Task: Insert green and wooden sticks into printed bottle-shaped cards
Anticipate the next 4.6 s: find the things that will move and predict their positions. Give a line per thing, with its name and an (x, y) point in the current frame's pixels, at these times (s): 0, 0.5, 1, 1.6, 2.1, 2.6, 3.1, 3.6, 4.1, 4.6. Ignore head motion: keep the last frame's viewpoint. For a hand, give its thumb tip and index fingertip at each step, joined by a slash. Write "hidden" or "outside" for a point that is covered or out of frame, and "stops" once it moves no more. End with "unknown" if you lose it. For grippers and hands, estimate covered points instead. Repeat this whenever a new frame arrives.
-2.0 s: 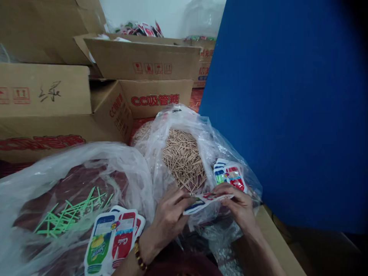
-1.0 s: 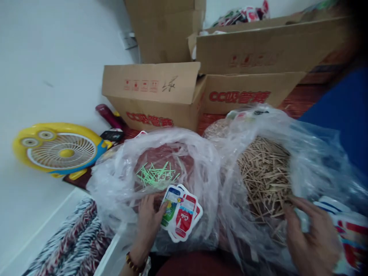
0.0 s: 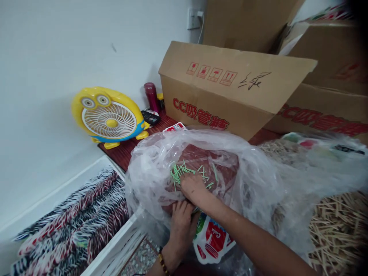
green and red bottle-shaped card: (209, 235) (209, 235) (209, 235) (209, 235) (209, 235) (207, 227) (199, 224) (204, 235) (203, 243) (198, 241)
bunch of green sticks: hidden hidden hidden hidden (201, 156) (201, 159) (202, 161) (210, 172) (200, 160) (193, 162)
left hand: (195, 212)/(197, 209) (196, 212)/(196, 214) (196, 211)/(196, 215) (196, 211)/(196, 214) (196, 211)/(197, 213) (196, 210)/(197, 214) (190, 208)/(192, 211) (195, 209)/(194, 211) (195, 216)/(192, 218) (192, 216)/(191, 219)
right hand: (185, 183)/(183, 183) (193, 171)/(192, 170) (194, 169)/(193, 167) (190, 170)/(188, 169) (197, 159)/(195, 159) (197, 160)/(194, 160) (198, 163)/(196, 163) (211, 166)/(207, 165) (199, 164)/(197, 166) (197, 165)/(191, 165)

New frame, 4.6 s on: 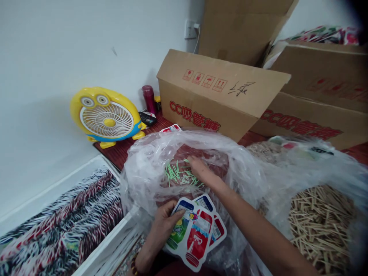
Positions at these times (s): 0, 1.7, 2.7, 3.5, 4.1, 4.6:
green and red bottle-shaped card: (190, 233) (210, 242) (248, 246) (278, 240) (286, 240) (281, 238)
bunch of green sticks: (187, 162) (214, 195) (252, 206) (266, 222) (273, 221) (267, 216)
left hand: (185, 210)/(184, 214) (206, 209)/(204, 214) (235, 214)/(229, 217) (262, 211)/(253, 220) (283, 234)/(272, 221) (277, 229)/(268, 222)
right hand: (191, 165)/(185, 164) (213, 201)/(217, 206) (264, 212)/(250, 191) (293, 228)/(274, 219) (298, 223)/(287, 217) (290, 222)/(284, 224)

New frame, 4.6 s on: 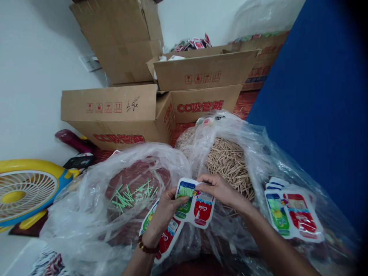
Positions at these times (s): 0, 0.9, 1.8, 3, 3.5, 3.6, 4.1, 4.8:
green and red bottle-shaped card: (194, 202) (195, 217) (203, 226) (204, 217) (206, 218) (208, 222) (207, 228) (202, 228)
bunch of wooden sticks: hidden hidden hidden hidden (234, 175) (232, 182) (226, 200) (232, 194)
left hand: (190, 198)/(190, 195) (200, 207)/(194, 203) (206, 218)/(200, 226) (209, 209)/(211, 201) (209, 208)/(210, 207) (211, 211)/(210, 214) (210, 217)/(208, 226) (204, 217)/(202, 224)
right hand: (197, 187)/(197, 190) (197, 201)/(200, 203) (220, 185)/(219, 189) (219, 174)/(212, 175) (234, 173)/(229, 175) (232, 180)/(227, 179) (225, 197)/(220, 193) (240, 200)/(229, 197)

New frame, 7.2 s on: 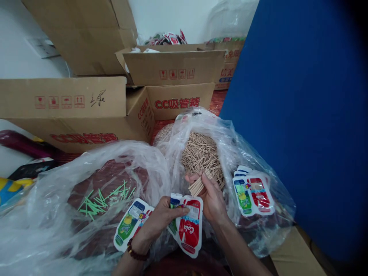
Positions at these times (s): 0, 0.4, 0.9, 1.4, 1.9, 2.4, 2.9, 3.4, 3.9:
green and red bottle-shaped card: (186, 222) (186, 224) (186, 220) (186, 211) (183, 203) (181, 196) (180, 195) (185, 192) (254, 193)
bunch of wooden sticks: (199, 184) (199, 185) (201, 188) (191, 198) (190, 196) (187, 190) (190, 186) (194, 187) hidden
left hand: (190, 211)/(191, 211) (190, 213)/(190, 212) (189, 208)/(189, 208) (189, 201)/(191, 197) (186, 194)/(188, 195) (180, 190)/(176, 185) (183, 192)/(182, 190) (185, 188)/(184, 189) (205, 207)/(207, 203)
right hand: (203, 175)/(200, 175) (204, 176)/(202, 175) (203, 182)/(200, 181) (196, 181)/(188, 178) (196, 184)/(188, 181) (188, 193)/(186, 184) (188, 193)/(185, 182) (190, 191)/(187, 186) (257, 187)/(254, 185)

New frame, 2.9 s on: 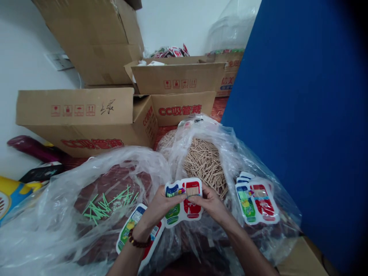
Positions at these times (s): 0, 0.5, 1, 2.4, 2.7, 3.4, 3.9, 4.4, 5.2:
green and red bottle-shaped card: (183, 200) (188, 197) (257, 200) hidden hidden hidden hidden hidden hidden
green and red bottle-shaped card: (139, 233) (139, 233) (139, 233) (139, 233) (139, 233) (139, 233) (133, 240) (128, 243) (120, 250)
bunch of green sticks: hidden hidden hidden (90, 214) (93, 209) (102, 197) (129, 190) (127, 197) (129, 191)
left hand: (186, 196)/(185, 195) (188, 193)/(187, 194) (208, 212)/(210, 208) (124, 233)/(126, 218) unknown
right hand: (191, 198)/(188, 187) (193, 196)/(190, 191) (260, 194)/(257, 192) (89, 218)/(97, 211) (91, 216)/(93, 216) (104, 202)/(102, 206) (125, 197)/(125, 197) (124, 199)/(123, 201) (124, 189)/(126, 188)

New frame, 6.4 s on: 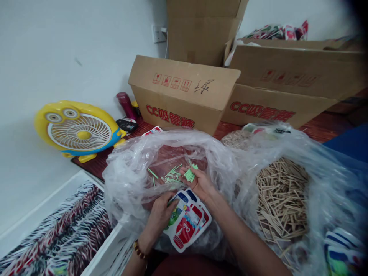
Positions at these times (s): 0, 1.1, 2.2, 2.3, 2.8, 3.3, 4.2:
green and red bottle-shaped card: (182, 221) (187, 223) (187, 223) (187, 223) (186, 221) (186, 215) (207, 235)
bunch of green sticks: (191, 173) (199, 178) (198, 179) (198, 179) (207, 179) (210, 188) (218, 198)
left hand: (178, 201)/(180, 201) (194, 202)/(194, 187) (193, 202)/(193, 186) (193, 202)/(193, 185) (178, 202)/(180, 200) (179, 199)/(177, 201) (204, 206)/(197, 212)
right hand: (190, 168)/(189, 167) (200, 172)/(196, 168) (198, 173)/(197, 170) (198, 173)/(196, 171) (206, 174)/(205, 173) (209, 183)/(206, 183) (217, 202)/(217, 208)

